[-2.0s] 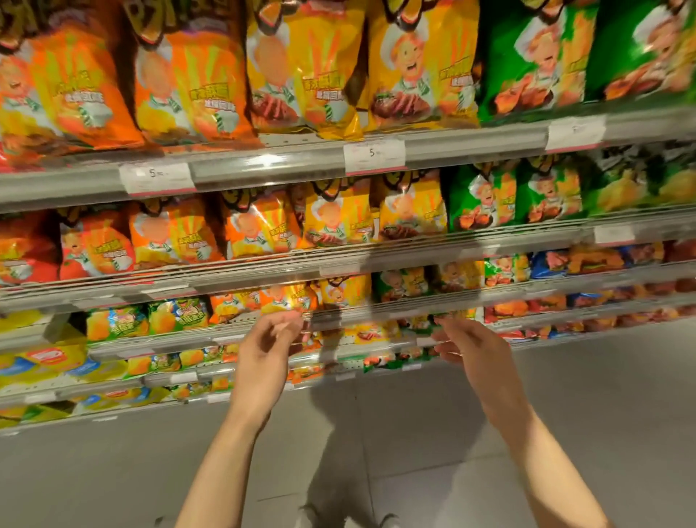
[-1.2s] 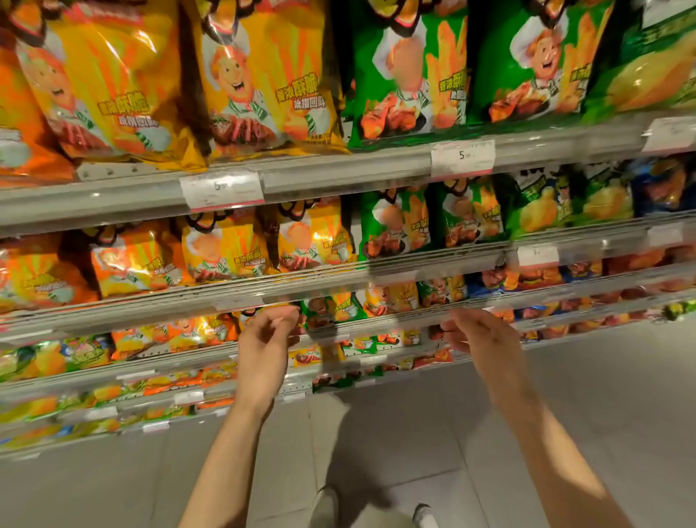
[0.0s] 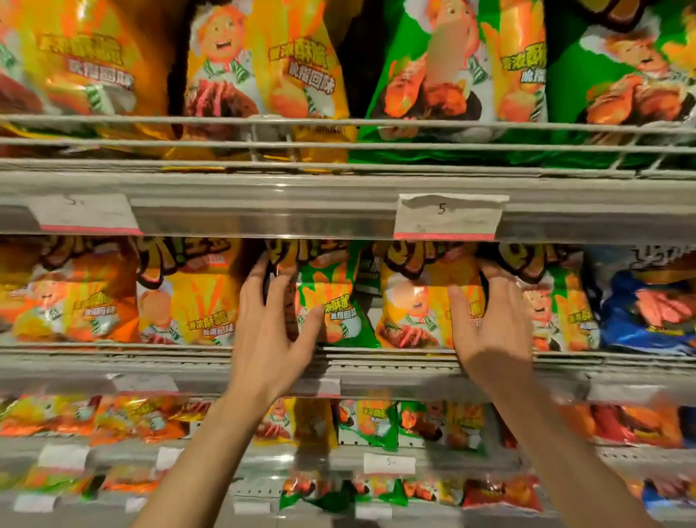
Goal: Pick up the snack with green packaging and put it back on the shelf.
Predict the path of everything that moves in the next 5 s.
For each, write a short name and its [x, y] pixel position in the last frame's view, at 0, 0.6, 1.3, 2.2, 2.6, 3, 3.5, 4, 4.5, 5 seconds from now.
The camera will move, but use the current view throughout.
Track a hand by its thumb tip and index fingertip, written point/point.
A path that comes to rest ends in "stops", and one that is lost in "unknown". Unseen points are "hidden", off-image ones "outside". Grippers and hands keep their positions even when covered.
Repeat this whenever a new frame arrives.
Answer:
green potato snack bag: [324, 294] [320, 290] [314, 284] [322, 285] [328, 281] [322, 283] [313, 289] [309, 292] [280, 312] [230, 318]
yellow potato snack bag: [427, 296] [422, 294] [425, 292] [423, 289] [426, 287] [432, 287] [432, 286] [433, 288] [435, 288] [380, 288]
left hand: [320, 306]/[295, 271] [321, 306]/[295, 264] [313, 301]/[285, 259] [321, 303]/[285, 257] [324, 285]/[281, 240] [313, 280]/[267, 234] [285, 270]/[244, 228] [297, 277]/[256, 245] [258, 297]/[228, 261] [204, 318]/[173, 279]
right hand: [459, 287]/[479, 277] [451, 288]/[471, 272] [459, 272]/[480, 243] [453, 277]/[471, 258] [462, 276]/[474, 253] [471, 276]/[478, 253] [473, 274]/[477, 258] [473, 275]/[476, 255] [474, 275]/[479, 256] [412, 276]/[426, 273]

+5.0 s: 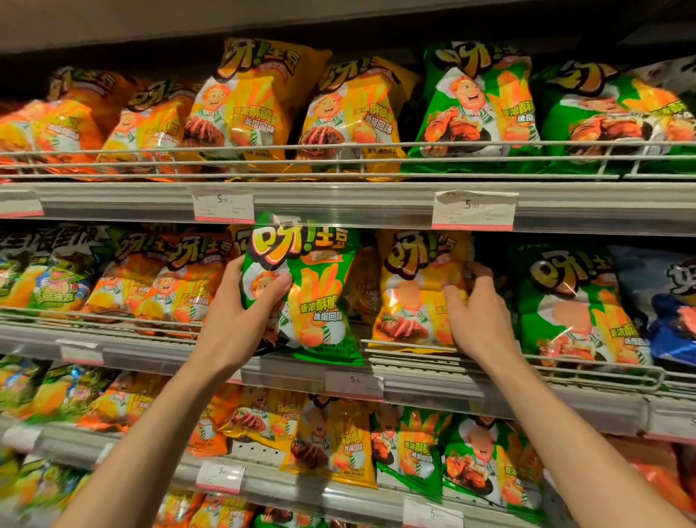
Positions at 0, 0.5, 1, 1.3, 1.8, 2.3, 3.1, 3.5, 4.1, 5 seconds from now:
green potato snack bag: [302, 287] [305, 287] [381, 290] [432, 292] [453, 290] [455, 294] [462, 316] stops
yellow potato snack bag: [422, 291] [381, 297] [368, 288] [358, 281] [368, 288] [363, 289] [368, 302] stops
left hand: [288, 276]/[267, 256] [287, 279]/[266, 256] [367, 275]/[345, 261] [369, 267]/[355, 261] [371, 298]/[353, 267] [367, 291]/[352, 269] [378, 304]/[362, 266] [379, 304]/[362, 267] [359, 285]/[349, 266] [406, 156]/[414, 153]
right hand: [450, 285]/[463, 288] [390, 284]/[393, 278] [415, 272]/[417, 260] [451, 286]/[474, 268] [475, 284]/[506, 257] [441, 304]/[476, 277] [438, 313]/[453, 291] [503, 296]/[531, 272] [496, 309]/[512, 294] outside

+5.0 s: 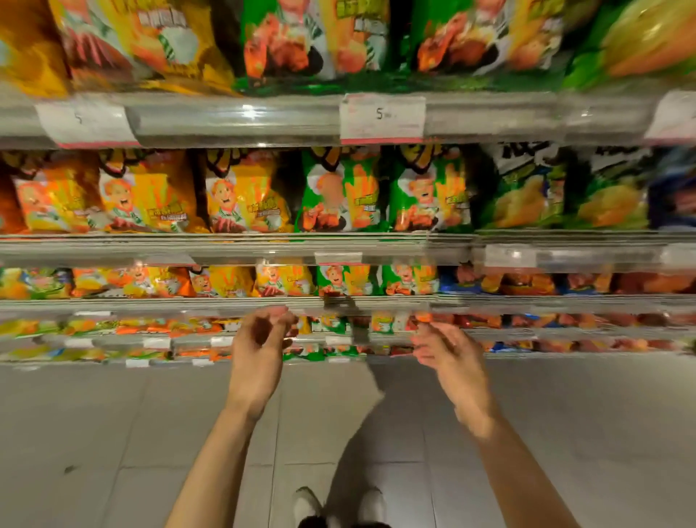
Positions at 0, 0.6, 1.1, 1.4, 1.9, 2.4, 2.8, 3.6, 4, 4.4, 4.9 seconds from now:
blue steak chip bag: [470, 280] [470, 280] [470, 280] [470, 280] [470, 280] [470, 280] [470, 280] [470, 280] [470, 280] [470, 280] [489, 264]
blue steak chip bag: [587, 283] [587, 283] [587, 283] [587, 283] [587, 283] [587, 283] [588, 263] [598, 276] [596, 274] [610, 275] [606, 287]
left hand: [285, 317]/[289, 313] [413, 290]/[419, 286] [520, 272]/[525, 268] [598, 298]/[600, 293] [622, 327]/[629, 320] [553, 278]/[528, 262] [551, 271]/[526, 251] [556, 274]/[533, 251] [556, 276]/[533, 251] [547, 272]/[535, 254] [506, 271]/[490, 258]
right hand: [425, 330]/[419, 329] [582, 340]/[572, 339] [680, 330]/[662, 329] outside outside [613, 272]/[613, 262] [605, 267]/[613, 253] [599, 270]/[618, 249] [597, 257]/[617, 237] [611, 252]/[629, 235] [599, 259]/[619, 238]

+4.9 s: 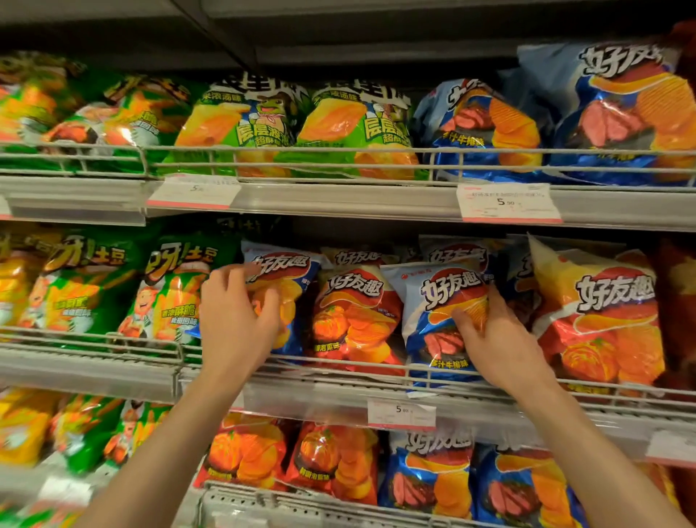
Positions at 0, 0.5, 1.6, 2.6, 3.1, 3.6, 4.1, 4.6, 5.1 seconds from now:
blue steak chip bag: [274, 299] [274, 302] [403, 302] [458, 299] [454, 300] [514, 301] [572, 302] [573, 320] [537, 283]
red and yellow chip bag: [601, 318] [601, 318] [601, 318] [577, 304] [627, 329] outside outside outside [622, 335]
left hand: [272, 288]/[258, 273] [275, 286]/[244, 293] [417, 285]/[372, 277] [461, 296]/[414, 271] [458, 297]/[409, 267] [531, 295]/[467, 274] [594, 306]/[509, 256] [586, 319]/[533, 280] [617, 299]/[545, 272]
right hand: [457, 308]/[488, 283] [454, 309]/[483, 285] [505, 299]/[503, 288] [593, 283]/[620, 276] [650, 296]/[645, 298] outside outside outside [645, 309]/[647, 304]

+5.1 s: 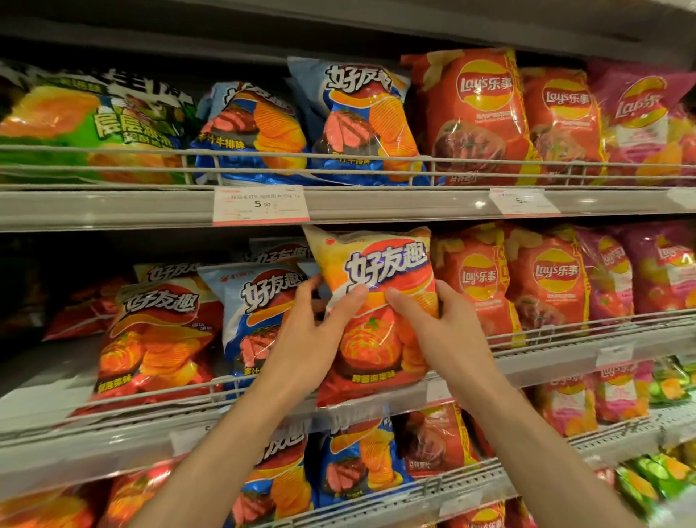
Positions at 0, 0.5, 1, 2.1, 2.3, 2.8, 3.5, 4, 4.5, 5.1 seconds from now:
blue steak chip bag: [312, 278] [366, 292] [358, 308] [365, 307] stops
red and yellow chip bag: [375, 312] [270, 307] [248, 308] [39, 327] [51, 336] [48, 345] [34, 351] stops
left hand: [359, 284]/[328, 265] [248, 285]/[232, 270] [226, 286]/[211, 275] outside [8, 308]/outside [70, 343]/[59, 304] [90, 327]/[90, 294] [93, 332]/[90, 294] [91, 335]/[89, 294] [95, 341]/[89, 312]
right hand: [391, 288]/[397, 283] [341, 301]/[379, 264] [348, 305]/[384, 265] [152, 340]/[207, 320] [160, 335]/[213, 306] [168, 334]/[208, 313] [227, 322]/[241, 285] [228, 333]/[244, 281] [234, 331]/[244, 279] [248, 327]/[260, 286]

